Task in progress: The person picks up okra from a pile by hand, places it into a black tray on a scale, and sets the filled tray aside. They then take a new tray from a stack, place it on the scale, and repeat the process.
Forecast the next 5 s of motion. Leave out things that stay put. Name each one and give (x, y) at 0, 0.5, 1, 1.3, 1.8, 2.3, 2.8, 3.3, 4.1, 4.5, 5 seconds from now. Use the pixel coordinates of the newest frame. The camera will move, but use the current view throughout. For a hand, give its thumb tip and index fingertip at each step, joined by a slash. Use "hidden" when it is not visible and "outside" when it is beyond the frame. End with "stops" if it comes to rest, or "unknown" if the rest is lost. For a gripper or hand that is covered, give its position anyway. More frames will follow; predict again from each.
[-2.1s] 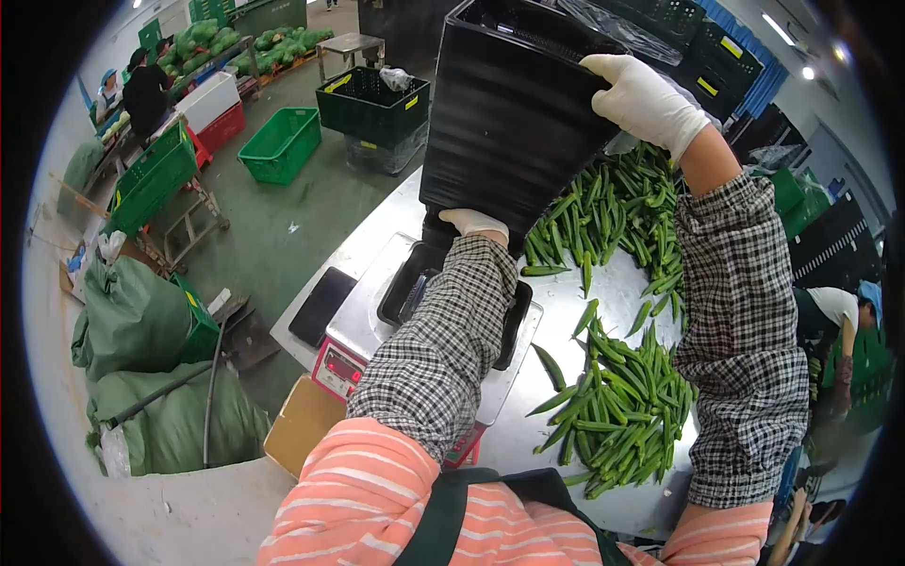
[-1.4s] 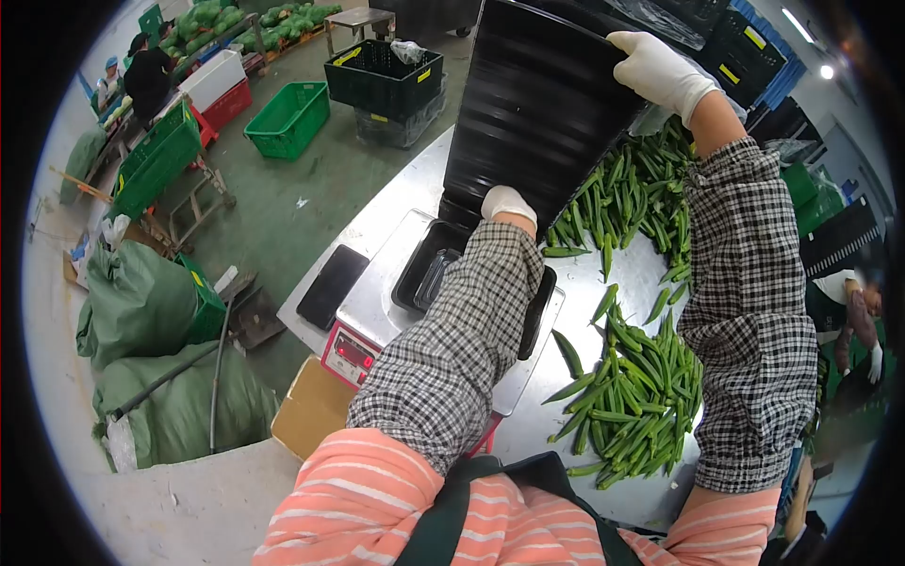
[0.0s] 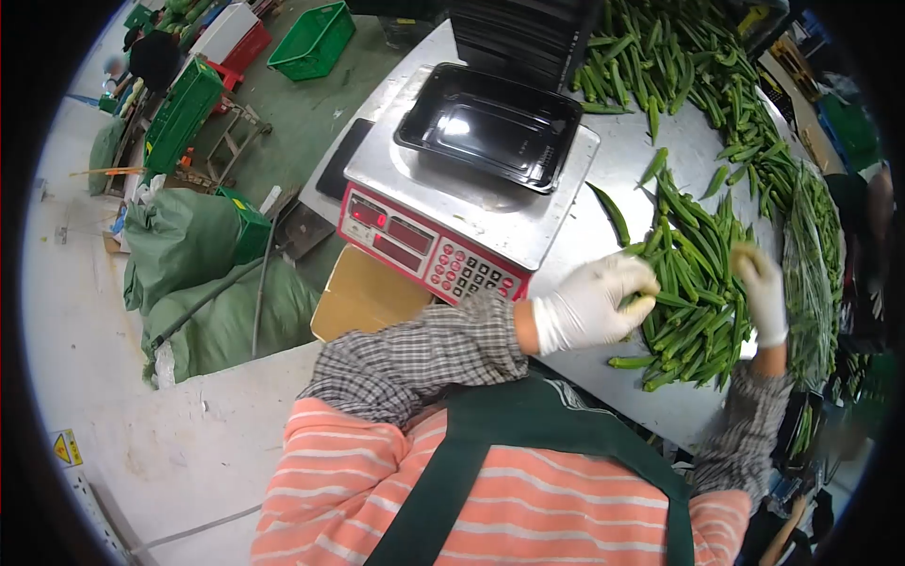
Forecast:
bunch of green okra: hidden hidden (664, 209) (686, 200) (718, 189) (725, 222) (707, 281) (732, 288) (552, 118) (406, 116) (521, 104)
bunch of green okra: hidden hidden (699, 286) (728, 257) (779, 319) (727, 320) (747, 362) (744, 364) (680, 214) (477, 135) (489, 162)
left hand: (641, 299)/(648, 283) (656, 257)/(646, 246) (686, 229)/(682, 216) (696, 222)/(708, 209) (732, 216)/(732, 200) (724, 242)/(728, 223) (706, 303)/(715, 280) (757, 304)/(754, 296) (629, 178)/(618, 132) (409, 125)/(424, 105) (492, 120)/(505, 98)
right hand: (742, 259)/(735, 249) (731, 336)/(731, 327) (719, 301)/(721, 288) (740, 272)/(746, 260) (787, 322)/(780, 307) (735, 337)/(745, 328) (747, 369)/(753, 358) (746, 368)/(753, 357) (691, 258)/(684, 201) (499, 147)/(494, 101) (539, 98)/(541, 91)

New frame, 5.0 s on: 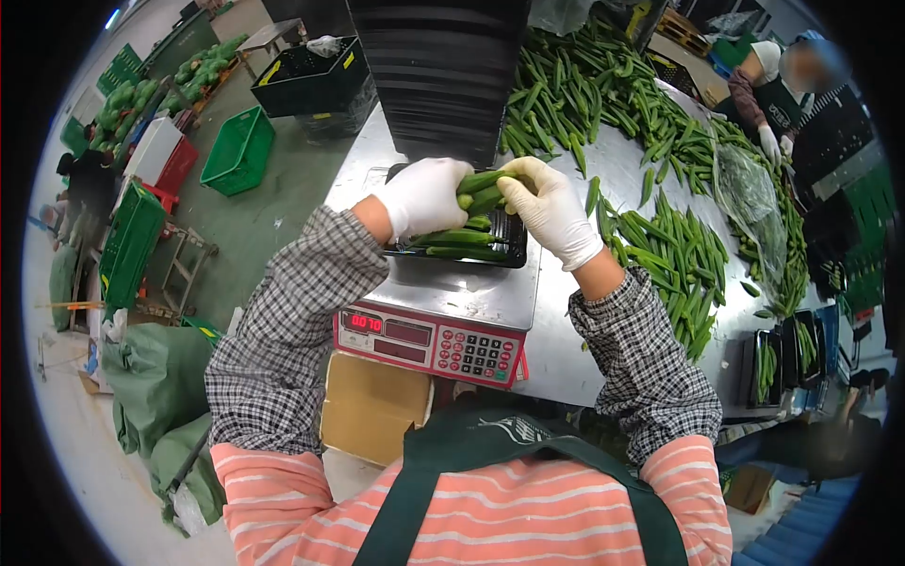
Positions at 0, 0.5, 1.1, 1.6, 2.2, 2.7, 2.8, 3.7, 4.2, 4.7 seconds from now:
black plastic tray: (455, 219) (455, 219) (455, 219) (455, 219) (455, 219) (455, 219) (455, 219) (458, 219) (731, 313) (775, 362)
bunch of green okra: (478, 190) (457, 216) (457, 216) (457, 216) (457, 216) (457, 216) (457, 216) (463, 216) (735, 312) (778, 362)
bunch of green okra: (455, 241) (455, 241) (455, 241) (455, 241) (455, 241) (455, 241) (455, 241) (460, 249) (724, 325) hidden
green okra pods: hidden hidden hidden hidden (563, 249) (452, 220) (452, 220) (461, 221) (746, 315) hidden
left hand: (464, 214)/(467, 190) (416, 167)/(416, 139) (391, 222)/(390, 202) (361, 225)/(363, 211) (327, 284)/(329, 272) (305, 278)/(306, 268) (285, 274)/(288, 264) (363, 183)/(363, 167) outside (423, 32)/outside
right hand: (500, 185)/(497, 177) (570, 208)/(559, 200) (523, 226)/(513, 199) (628, 268)/(620, 262) (585, 255)/(583, 241) (496, 209)/(495, 181) (551, 202)/(553, 183) (522, 237)/(524, 246) (740, 366)/(734, 368) (773, 395)/(765, 402)

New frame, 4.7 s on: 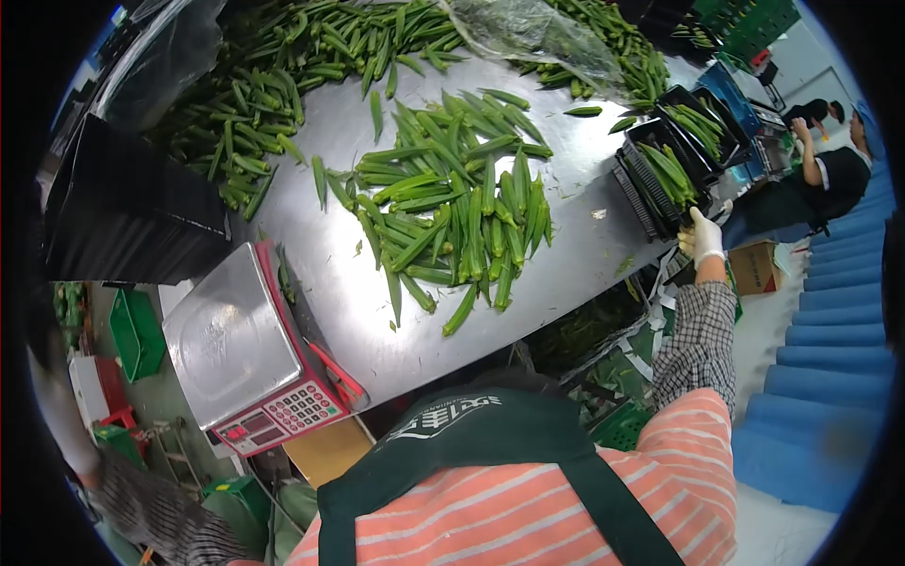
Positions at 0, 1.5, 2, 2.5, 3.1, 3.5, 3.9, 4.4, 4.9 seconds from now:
bunch of green okra: hidden (385, 278) (418, 212) (403, 222) (467, 205) (426, 215) (387, 222) (449, 228) (399, 210)
bunch of green okra: hidden hidden hidden hidden (546, 200) (567, 204) (519, 215) (663, 272) (568, 195)
left hand: (55, 350)/(43, 324) (394, 288)/(378, 280) (433, 233)/(420, 221) (426, 235)/(423, 229) (482, 225)/(450, 203) (441, 230)/(436, 221) (408, 231)/(409, 226) (451, 250)/(438, 230) (426, 228)/(420, 220)
right hand: (691, 208)/(687, 218) (535, 215)/(531, 214) (588, 214)/(583, 209) (552, 187)/(558, 187) (538, 196)/(550, 186) (562, 198)/(558, 189) (520, 222)/(526, 199) (648, 271)/(651, 257) (558, 191)/(562, 176)

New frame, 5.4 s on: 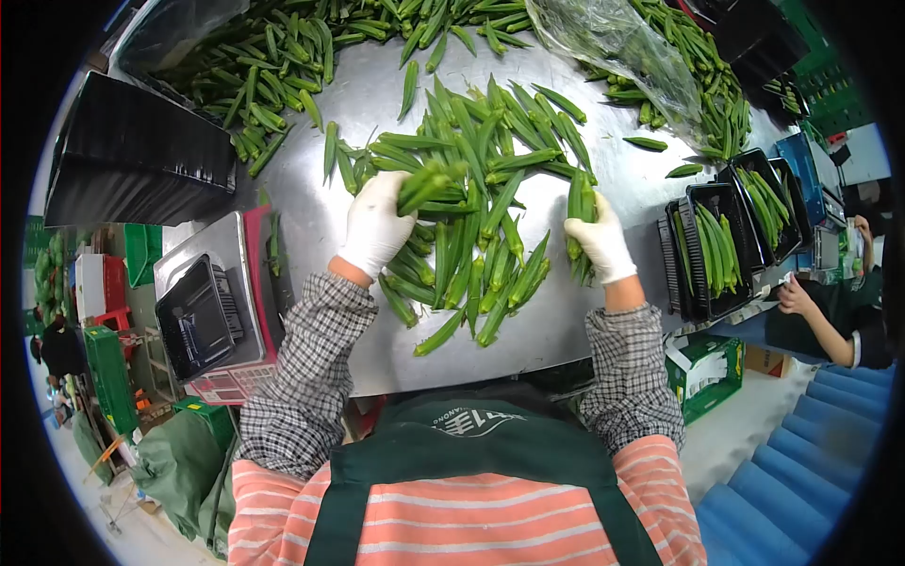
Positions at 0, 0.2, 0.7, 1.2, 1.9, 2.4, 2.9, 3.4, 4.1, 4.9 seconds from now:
bunch of green okra: (427, 185) (449, 196) (453, 207) (449, 171) (251, 236) (191, 329) (199, 336) stops
bunch of green okra: (580, 219) (595, 215) (590, 218) (573, 231) (279, 195) (184, 317) (178, 311) (174, 321) (173, 323) (183, 297)
left hand: (409, 210)/(411, 182) (425, 206)/(435, 180) (424, 216)/(436, 182) (419, 201)/(420, 156) (222, 269)/(220, 223) (164, 335)/(170, 320) (121, 377)/(119, 359) (182, 354)/(175, 338) (160, 336)/(155, 326) (159, 328)/(158, 314)
right hand: (570, 218)/(578, 189) (610, 220)/(585, 187) (618, 215)/(580, 183) (590, 228)/(565, 196) (251, 221)/(251, 187) (156, 327)/(156, 306) (181, 274)/(183, 251) (188, 327)/(184, 313) (245, 264)/(257, 253) (197, 361)/(187, 347)

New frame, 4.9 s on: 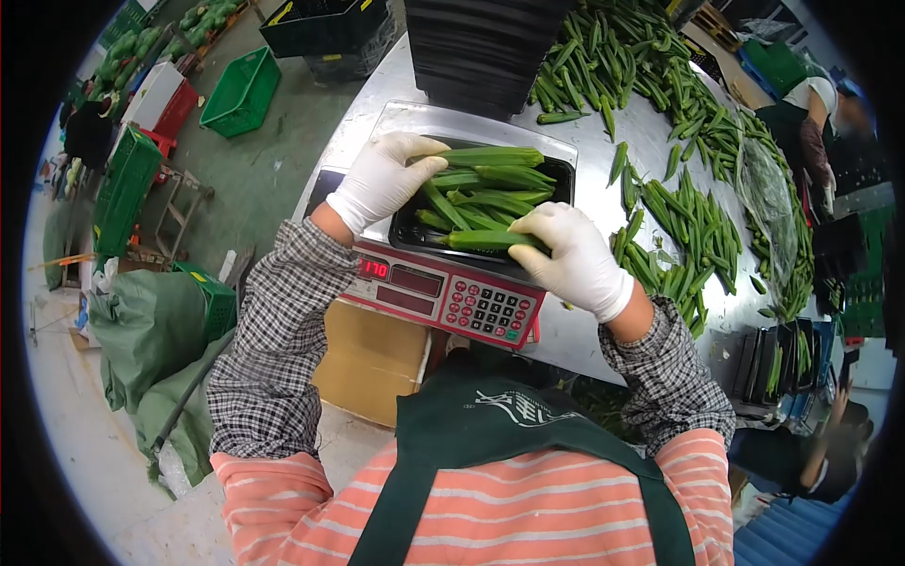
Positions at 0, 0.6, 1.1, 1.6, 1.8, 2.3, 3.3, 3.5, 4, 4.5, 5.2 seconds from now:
black plastic tray: (481, 202) (481, 202) (481, 202) (481, 202) (481, 202) (481, 202) (481, 202) (481, 202) (481, 202) (504, 218) (732, 369)
bunch of green okra: (474, 211) (480, 213) (498, 225) (471, 217) (471, 217) (471, 217) (478, 220) (490, 223) (493, 222) (508, 240) (737, 370)
bunch of green okra: (492, 167) (495, 170) (495, 170) (495, 170) (495, 170) (495, 170) (495, 170) (495, 170) (509, 174) (519, 201) (737, 373)
left hand: (443, 168)/(445, 153) (446, 200)/(446, 190) (492, 246)/(506, 215) (173, 167)/(142, 150) (148, 199)/(125, 185) (219, 176)/(214, 172) (412, 214)/(430, 193) (451, 225)/(465, 195) (483, 191)/(501, 150) (533, 157)/(548, 142) outside
right hand: (524, 247)/(523, 224) (519, 241)/(528, 228) (544, 262)/(554, 243) (535, 257)/(540, 235) (549, 230)/(547, 220) (520, 218)/(531, 211) (687, 314)/(694, 299) (618, 235)/(621, 216) (558, 212)/(565, 193) (591, 239)/(580, 243) (727, 408)/(719, 407)

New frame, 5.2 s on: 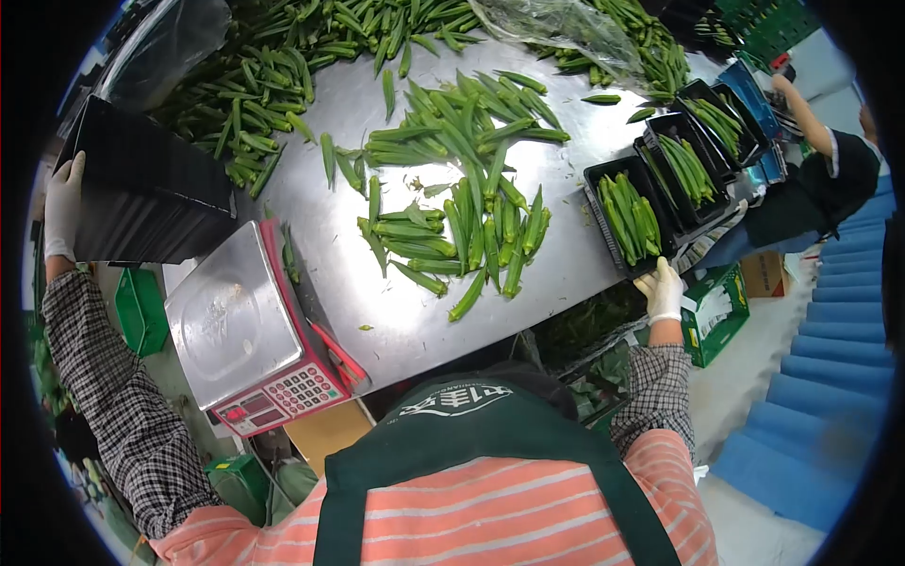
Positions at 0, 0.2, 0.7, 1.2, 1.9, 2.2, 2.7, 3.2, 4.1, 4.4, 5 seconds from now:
black plastic tray: hidden hidden (195, 340) (225, 339) stops
bunch of green okra: hidden hidden hidden hidden hidden hidden (421, 259) (419, 293) (359, 290) (326, 245) (336, 217)
bunch of green okra: hidden hidden (496, 165) (539, 155) (562, 175) (560, 200) (535, 206) (411, 214) (396, 222) (424, 203) (457, 177)
left hand: (82, 158)/(77, 165) (77, 149)/(66, 149) (226, 361)/(208, 360) (414, 243)/(420, 230) (425, 256)/(433, 240) (423, 259)/(430, 238) (405, 268)/(406, 252) (405, 304)/(402, 289) (369, 297)/(358, 282) (338, 244)/(329, 240) (350, 220)/(339, 214)
right hand: (662, 257)/(655, 260) (672, 263)/(679, 256) (493, 174)/(511, 173) (540, 175)/(540, 166) (557, 199)/(552, 187) (552, 223)/(549, 214) (531, 230)/(527, 215) (433, 219)/(436, 202) (417, 232)/(413, 222) (431, 205)/(422, 208) (461, 193)/(442, 192)

